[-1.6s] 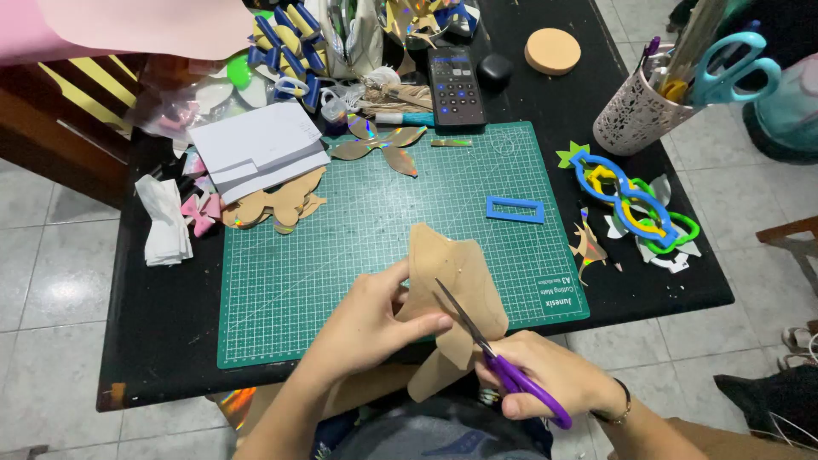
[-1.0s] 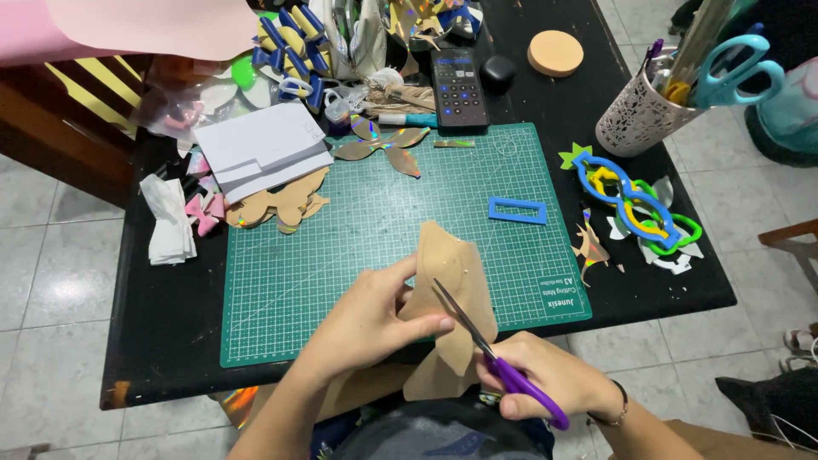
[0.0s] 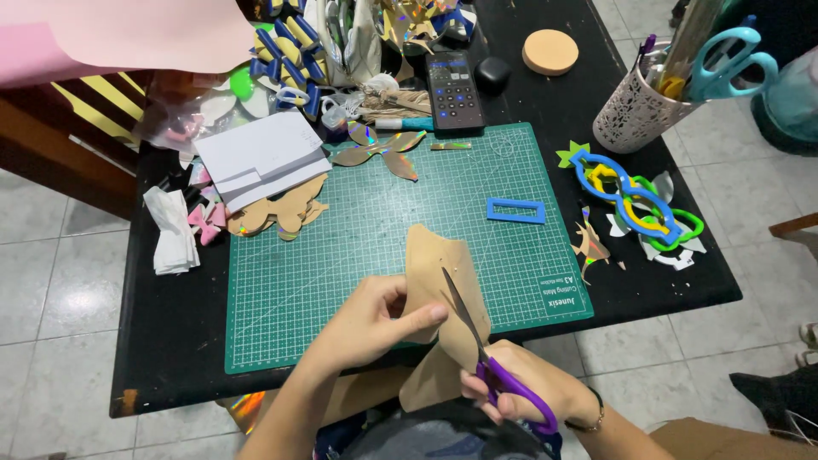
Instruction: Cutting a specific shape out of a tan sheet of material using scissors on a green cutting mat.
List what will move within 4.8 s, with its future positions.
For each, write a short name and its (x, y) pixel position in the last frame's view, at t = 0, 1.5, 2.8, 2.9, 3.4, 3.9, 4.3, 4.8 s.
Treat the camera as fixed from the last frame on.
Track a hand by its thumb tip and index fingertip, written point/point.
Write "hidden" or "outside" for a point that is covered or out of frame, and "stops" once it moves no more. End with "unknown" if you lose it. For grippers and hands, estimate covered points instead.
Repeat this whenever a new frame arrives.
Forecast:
purple-handled scissors: (487, 363) (474, 363) (467, 357) (463, 359) (460, 360) (467, 386) stops
left hand: (444, 311)/(435, 323) (440, 317)/(452, 323) (430, 288)/(446, 294) (426, 291)/(442, 293) (423, 295)/(440, 292) (428, 302)/(444, 323) (433, 307)/(444, 344) (431, 305)/(441, 292)
right hand: (502, 405)/(492, 394) (460, 400)/(467, 390) (441, 391)/(453, 403) (439, 392)/(442, 395) (434, 390)/(445, 415) (449, 387)/(442, 393) (449, 386)/(444, 396) (444, 387)/(445, 406)

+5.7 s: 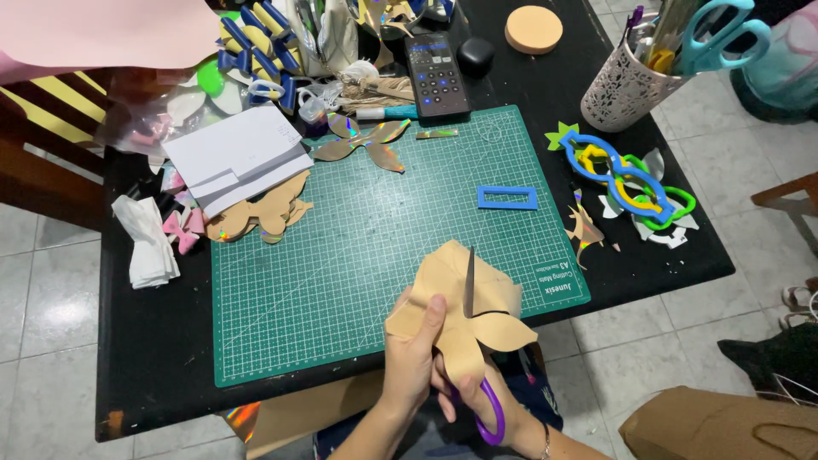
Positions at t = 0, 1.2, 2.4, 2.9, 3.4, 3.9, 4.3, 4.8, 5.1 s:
purple-handled scissors: (482, 379) (479, 365) (468, 362) (471, 361) (472, 361) (479, 362) stops
tan sheet with petal shapes: (458, 312) (456, 322) (451, 330) stops
left hand: (440, 298)/(442, 292) (437, 314)/(434, 324) (439, 306)/(440, 321) (432, 310)/(434, 322) (432, 306)/(427, 333) (437, 312)/(433, 333) (446, 317)/(436, 338) stops
right hand: (466, 378)/(455, 395) (469, 389)/(451, 408) (465, 397)/(433, 386) (461, 400)/(478, 419) (470, 406)/(470, 408) (476, 402)/(470, 403) (490, 410)/(460, 388) (494, 408)/(491, 391) (492, 408)/(494, 392)

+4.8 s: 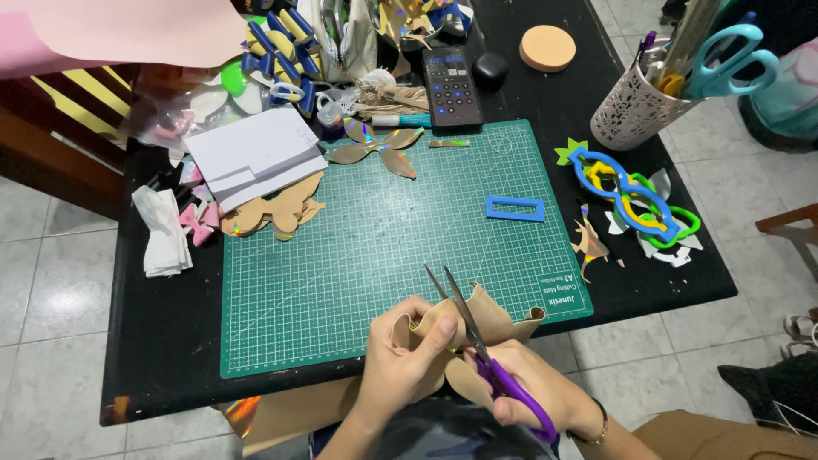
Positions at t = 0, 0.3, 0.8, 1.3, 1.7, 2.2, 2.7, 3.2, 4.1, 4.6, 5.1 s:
purple-handled scissors: (487, 363) (488, 363) (471, 361) (441, 224) (460, 194) (479, 233) (503, 239) (478, 350) (474, 330) stops
tan sheet with petal shapes: (458, 332) (456, 332) (451, 324) (416, 209) (402, 180) (420, 255) (441, 249) (416, 243) (444, 231) (453, 236) (454, 237)
large tan sheet offcut: hidden hidden hidden (481, 281) (459, 269) (480, 270) stops
left hand: (452, 317)/(438, 341) (453, 321)/(440, 340) (449, 313)/(431, 338) (425, 184)/(413, 201) (409, 175)/(397, 187) (402, 216)/(424, 197) (448, 270)/(451, 263) (429, 255)/(418, 274) (451, 278)/(455, 282) (460, 284)/(453, 303) (461, 287)/(460, 297)
right hand: (499, 409)/(494, 395) (496, 408)/(497, 396) (455, 396)/(468, 395) (416, 253)/(429, 269) (436, 216)/(445, 227) (457, 277)/(465, 279) (464, 254)/(467, 257) (480, 391)/(477, 383) (464, 372)/(472, 363) (466, 372)/(470, 360) (471, 373)/(473, 368)

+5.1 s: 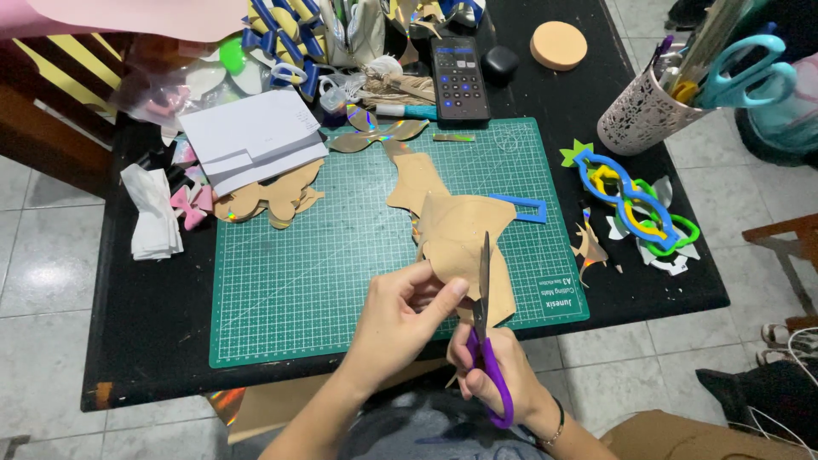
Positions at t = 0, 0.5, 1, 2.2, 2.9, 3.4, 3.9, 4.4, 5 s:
purple-handled scissors: (481, 333) (483, 333) (487, 335) (494, 335) (493, 330) (499, 335) stops
tan sheet with petal shapes: (460, 236) (451, 235) (442, 242) (435, 250) (440, 254) (437, 259) (440, 263) stops
left hand: (465, 288)/(463, 297) (470, 273)/(452, 264) (472, 286)/(459, 266) (464, 290)/(456, 280) (465, 295)/(458, 274) (462, 301)/(457, 293) (463, 297)/(461, 252) (465, 300)/(461, 266) (469, 301)/(467, 262)
right hand: (472, 377)/(471, 370) (471, 374)/(473, 368) (485, 381)/(478, 368) (493, 381)/(491, 369) (504, 388)/(495, 364) (492, 385)/(505, 363) (505, 384)/(499, 357) (508, 385)/(497, 359) (504, 384)/(507, 363)

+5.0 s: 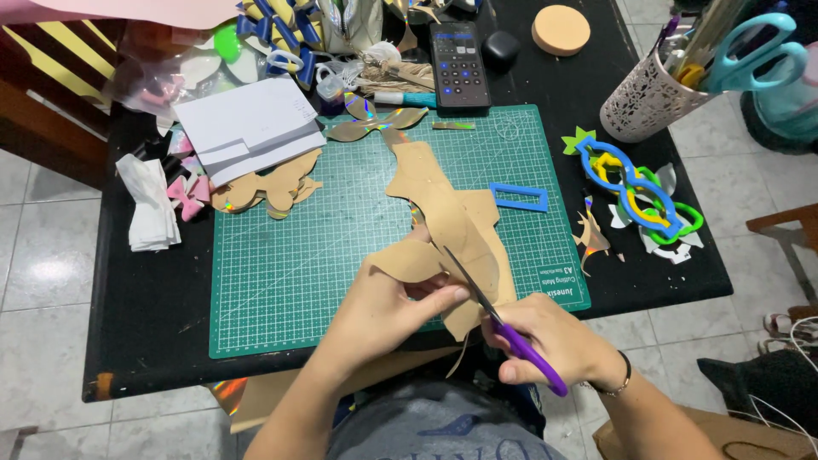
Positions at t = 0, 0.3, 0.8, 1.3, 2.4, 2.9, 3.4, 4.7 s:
purple-handled scissors: (498, 323) (500, 323) (499, 325) (516, 288) (479, 312) (501, 329) (480, 322) (482, 326)
tan sheet with petal shapes: (438, 254) (440, 254) (437, 255) (412, 268) (443, 244) (448, 248) (463, 262) (457, 272)
left hand: (466, 292)/(464, 252) (464, 293)/(464, 245) (463, 295)/(465, 226) (452, 279)/(453, 275) (449, 253)/(458, 260) (453, 266)/(454, 256) (475, 279)/(470, 274) (472, 275)/(463, 285)
right hand: (501, 374)/(504, 353) (494, 373)/(510, 353) (495, 377)/(511, 352) (473, 318)/(478, 297) (458, 297)/(457, 281) (480, 365)/(488, 354) (465, 363)/(459, 349) (467, 370)/(461, 363)

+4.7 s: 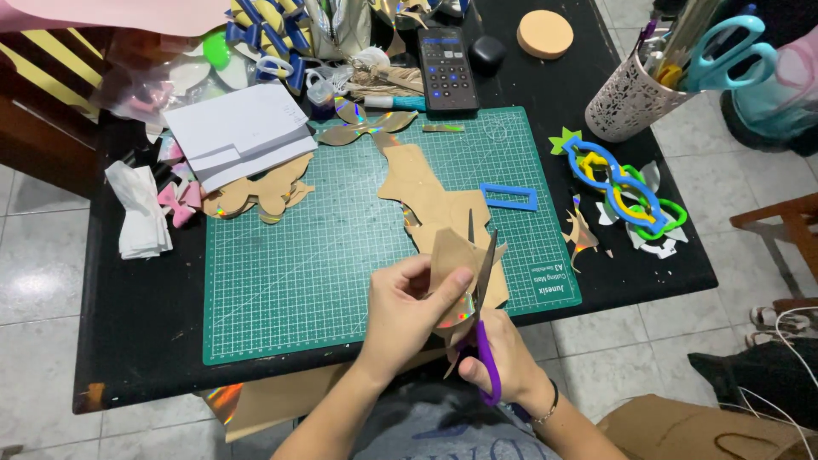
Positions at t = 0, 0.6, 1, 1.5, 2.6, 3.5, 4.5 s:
purple-handled scissors: (478, 323) (478, 326) (480, 325) (480, 330) (481, 327) (480, 315) (628, 201)
tan sheet with petal shapes: (452, 271) (446, 274) (449, 279) (442, 285) (449, 294) (456, 297) (431, 355)
left hand: (468, 273)/(459, 284) (459, 271)/(458, 270) (465, 277)/(458, 290) (455, 275)/(456, 278) (455, 282)/(460, 288) (464, 281)/(463, 291) (423, 351)/(438, 315)
right hand: (465, 366)/(459, 361) (462, 361)/(486, 351) (473, 363)/(478, 355) (465, 370)/(477, 360) (487, 377)/(482, 352) (452, 341)/(474, 349) (594, 216)/(617, 221)

